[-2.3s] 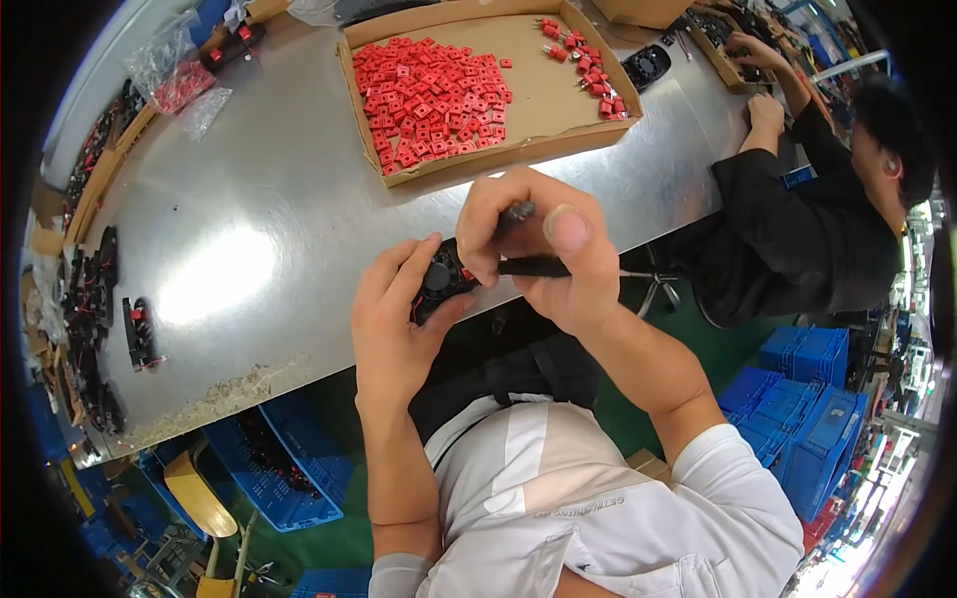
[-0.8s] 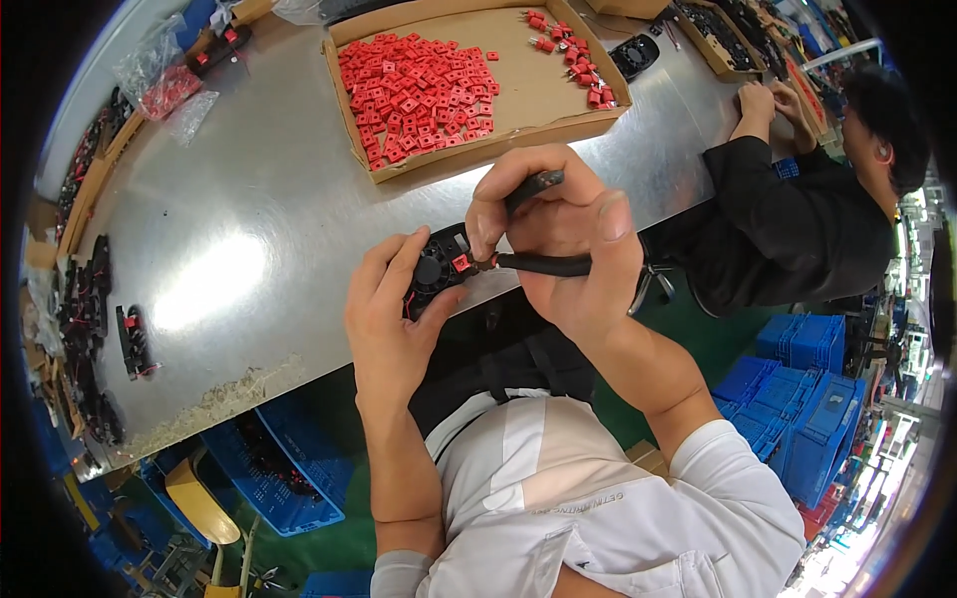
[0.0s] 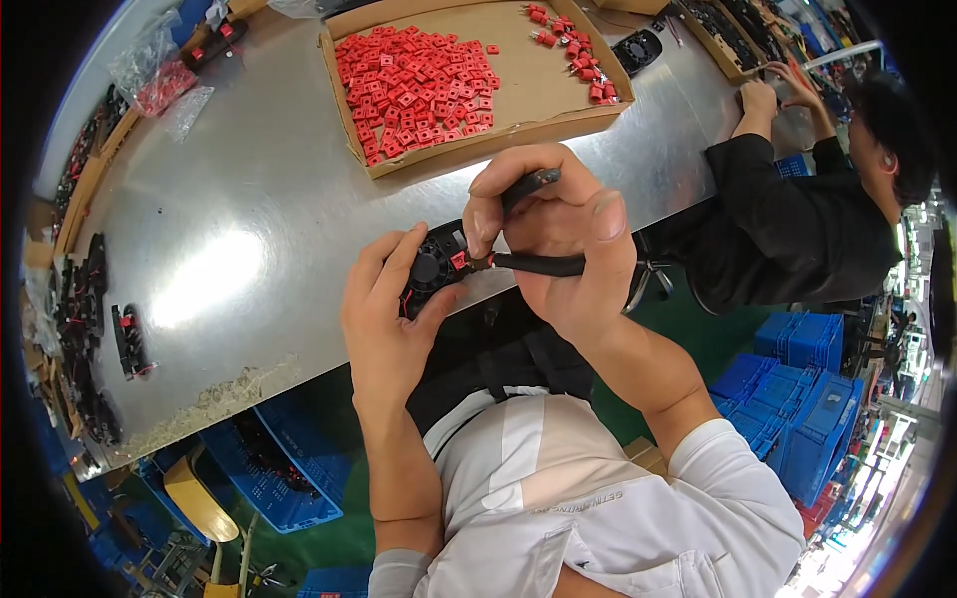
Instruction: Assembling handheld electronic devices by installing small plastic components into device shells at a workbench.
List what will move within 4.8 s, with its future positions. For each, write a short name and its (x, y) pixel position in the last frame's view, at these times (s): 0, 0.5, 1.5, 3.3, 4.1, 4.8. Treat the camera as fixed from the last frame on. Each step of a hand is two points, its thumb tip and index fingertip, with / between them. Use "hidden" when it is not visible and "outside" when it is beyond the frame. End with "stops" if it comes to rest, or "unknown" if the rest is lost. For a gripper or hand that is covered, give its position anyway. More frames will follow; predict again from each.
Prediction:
black-handled cutting pliers: (499, 251) (518, 287) (625, 180) (429, 283) (433, 296) (588, 178)
black oval device shell with fan: (437, 268) (439, 287) (452, 238) (423, 280) (406, 282) (466, 242)
left hand: (444, 294)/(420, 227) (457, 304)/(430, 239) (461, 274)/(443, 199) (447, 297)/(411, 241) (424, 294)/(411, 235) (471, 276)/(450, 204)
right hand: (613, 190)/(476, 185) (603, 285)/(461, 239) (751, 167)/(581, 184) (474, 250)/(406, 209) (442, 308)/(424, 308) (713, 132)/(562, 115)

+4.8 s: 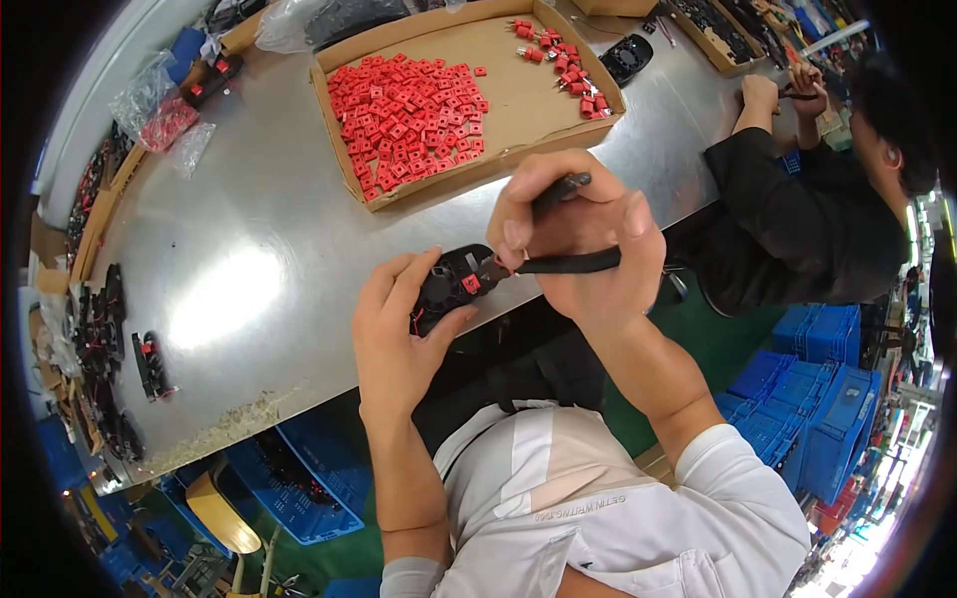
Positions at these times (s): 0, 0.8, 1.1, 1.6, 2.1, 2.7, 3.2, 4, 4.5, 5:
black-handled cutting pliers: (526, 254) (498, 252) (497, 258) (509, 260) (503, 270) (528, 255) (521, 243) (519, 241) (518, 231) (569, 203)
left hand: (459, 315)/(434, 254) (461, 329)/(432, 278) (456, 324)/(427, 272) (454, 310)/(426, 256) (450, 307)/(422, 255) (475, 292)/(444, 232) (487, 288)/(458, 226) (486, 293)/(457, 235) (487, 287)/(458, 241) (465, 300)/(424, 249)
right hand: (654, 195)/(508, 188) (548, 264)/(434, 231) (503, 271)/(419, 237) (520, 268)/(438, 211) (489, 286)/(421, 239) (671, 176)/(557, 169) (671, 140)/(587, 134) (630, 127)/(578, 142) (631, 133)/(587, 151) (687, 115)/(587, 99)

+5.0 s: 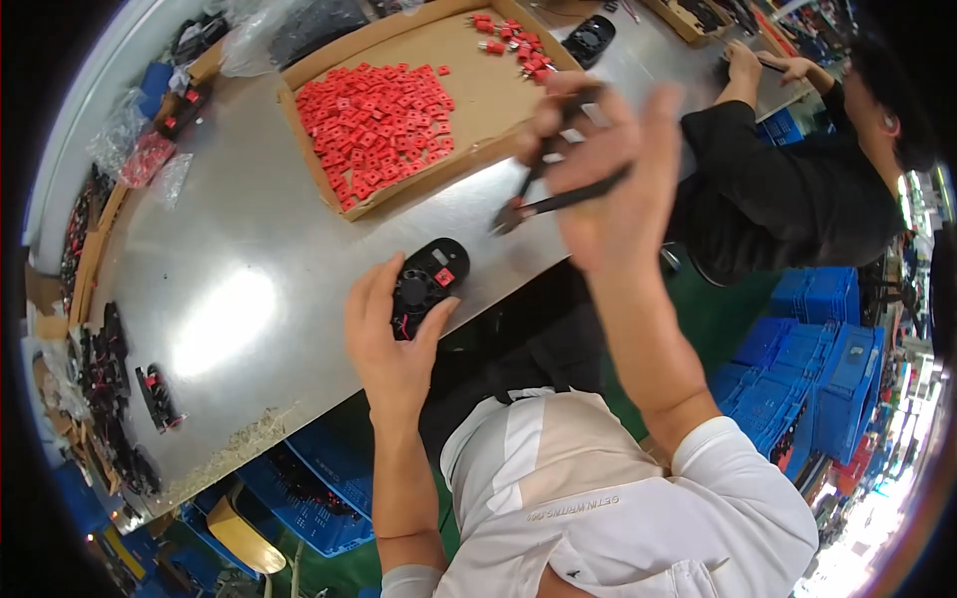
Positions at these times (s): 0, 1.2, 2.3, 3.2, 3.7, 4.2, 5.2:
black oval device shell with fan: (428, 286) (457, 326) (155, 392) stops
black oval device shell with fan: (588, 40) (588, 40) (453, 243) (394, 302) (380, 293) (339, 276) (386, 307)
red plug with metal prongs: hidden hidden hidden hidden hidden (412, 274) (503, 211)
right hand: (641, 94)/(534, 91) (496, 365)/(399, 323) (694, 136)/(645, 89) (449, 220)/(422, 182) (495, 29)/(491, 13) (406, 296)/(382, 250) (500, 240)/(459, 205)

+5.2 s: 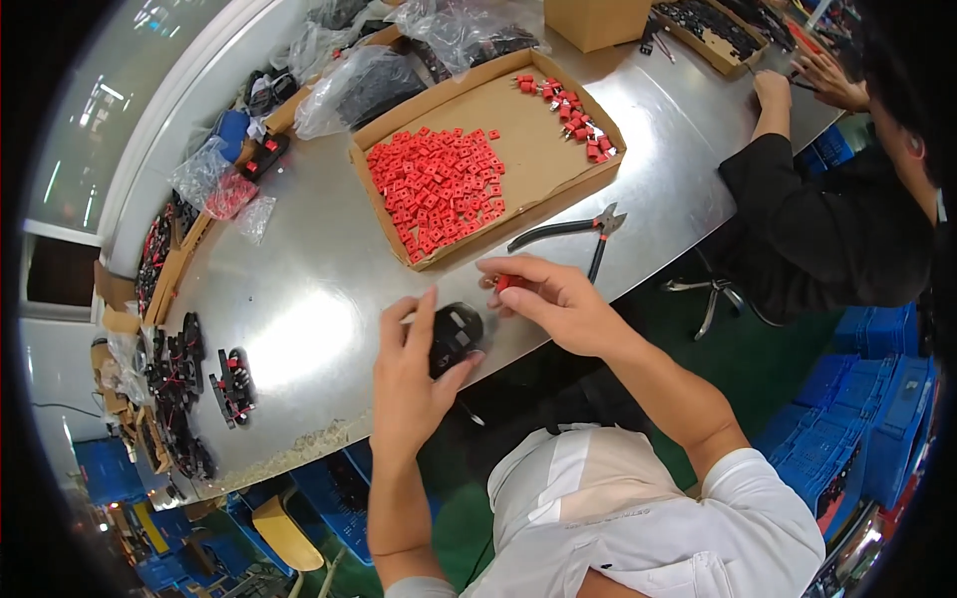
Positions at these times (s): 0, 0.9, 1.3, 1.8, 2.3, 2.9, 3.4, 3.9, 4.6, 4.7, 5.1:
red plug with metal prongs: (505, 283) (463, 319) (460, 323) (449, 331) (441, 342) (452, 338) (460, 334) (455, 329) (447, 323) (452, 323) (466, 337)
left hand: (465, 361)/(432, 290) (466, 342)/(435, 312) (459, 341)/(444, 310) (521, 506)/(546, 470) (443, 366)/(409, 324) (455, 361)/(429, 321) (463, 356)/(434, 317) (461, 348)/(433, 309) (448, 344)/(425, 304) (451, 345)/(428, 305) (462, 357)/(439, 316)
right hand: (502, 302)/(479, 278) (475, 326)/(465, 313) (473, 319)/(457, 299) (464, 338)/(447, 320) (457, 351)/(443, 333) (467, 338)/(462, 328) (475, 327)/(468, 317) (470, 327)/(470, 318) (435, 212)/(433, 205) (443, 208)/(439, 203) (448, 224)/(445, 217)

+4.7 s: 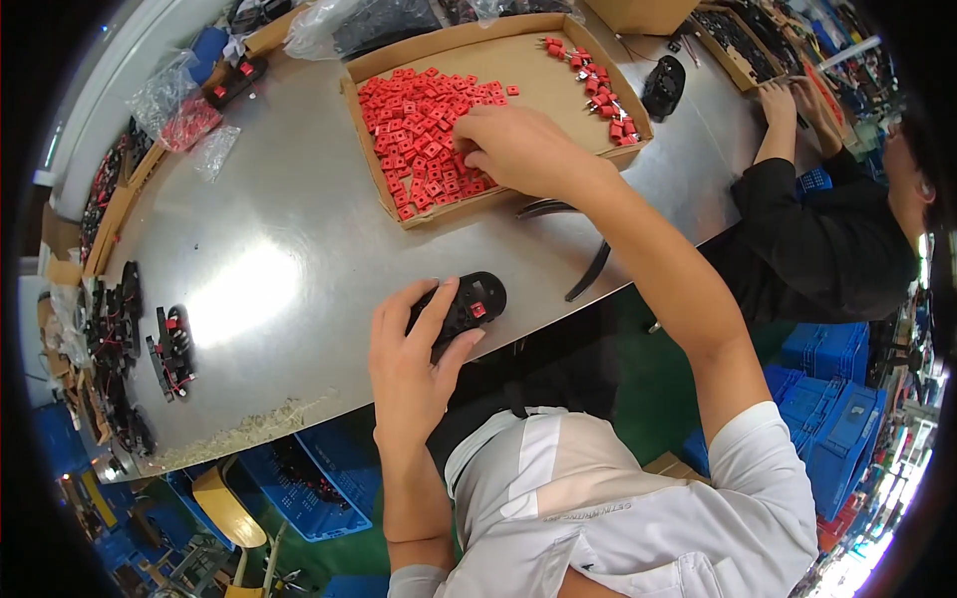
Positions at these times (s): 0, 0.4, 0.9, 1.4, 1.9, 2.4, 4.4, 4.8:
black oval device shell with fan: (461, 308) (479, 327) (474, 335) (478, 326) (489, 325) (484, 336) (469, 333) (482, 325)
red plug with metal prongs: (478, 309) (498, 329) (492, 335) (494, 326) (505, 325) hidden hidden hidden
small red square cover: hidden hidden hidden (526, 281) (537, 292) (494, 322) (489, 328) (499, 324)
left hand: (472, 338)/(449, 283) (488, 355)/(467, 300) (483, 358)/(462, 308) (484, 352)/(466, 301) (492, 352)/(480, 302) (490, 358)/(476, 308) (484, 353)/(464, 307) (484, 350)/(473, 303)
right hand: (472, 158)/(467, 150) (479, 179)/(474, 169) (464, 185)/(465, 176) (540, 281)/(539, 271) (537, 286)/(514, 260) (519, 319)/(510, 301) (512, 345)/(502, 330) (523, 355)/(510, 325)

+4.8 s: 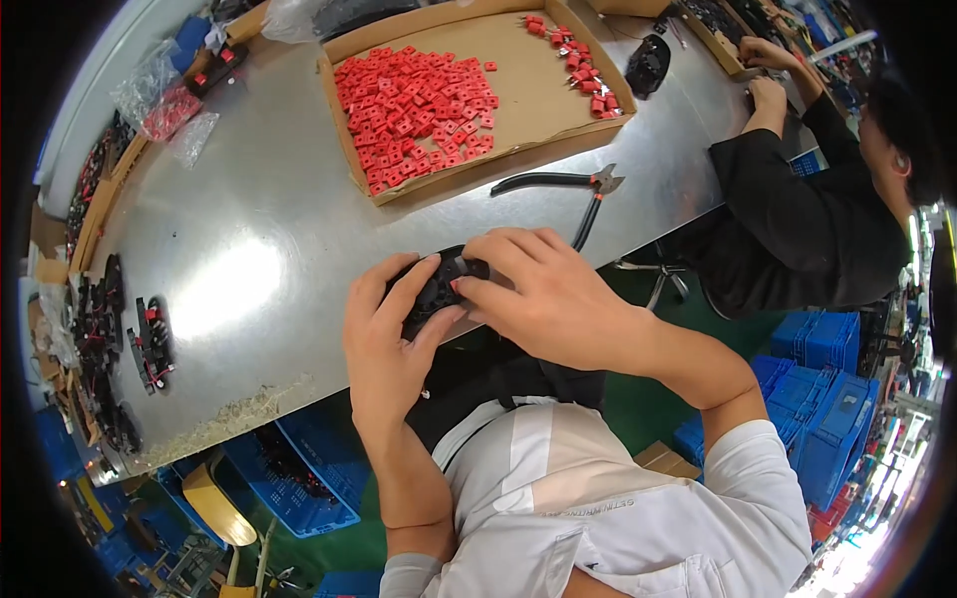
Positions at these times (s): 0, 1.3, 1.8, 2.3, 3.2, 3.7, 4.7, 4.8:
black-handled cutting pliers: (580, 193) (580, 193) (580, 193) (580, 193) (580, 193) (582, 233) hidden hidden
black oval device shell with fan: (441, 287) (431, 298) (432, 294) (447, 296) (449, 290) (459, 295) (448, 279) (450, 286)
small red square cover: (458, 284) (452, 298) (452, 294) (465, 297) (469, 291) (476, 298) (470, 280) (477, 289)
left hand: (444, 316)/(430, 262) (444, 325)/(422, 274) (444, 322)/(421, 271) (460, 324)/(438, 274) (462, 318)/(440, 268) (471, 324)/(450, 274) (466, 311)/(439, 254) (467, 323)/(441, 260)
right hand: (486, 320)/(470, 285) (808, 585)/(833, 572) unknown

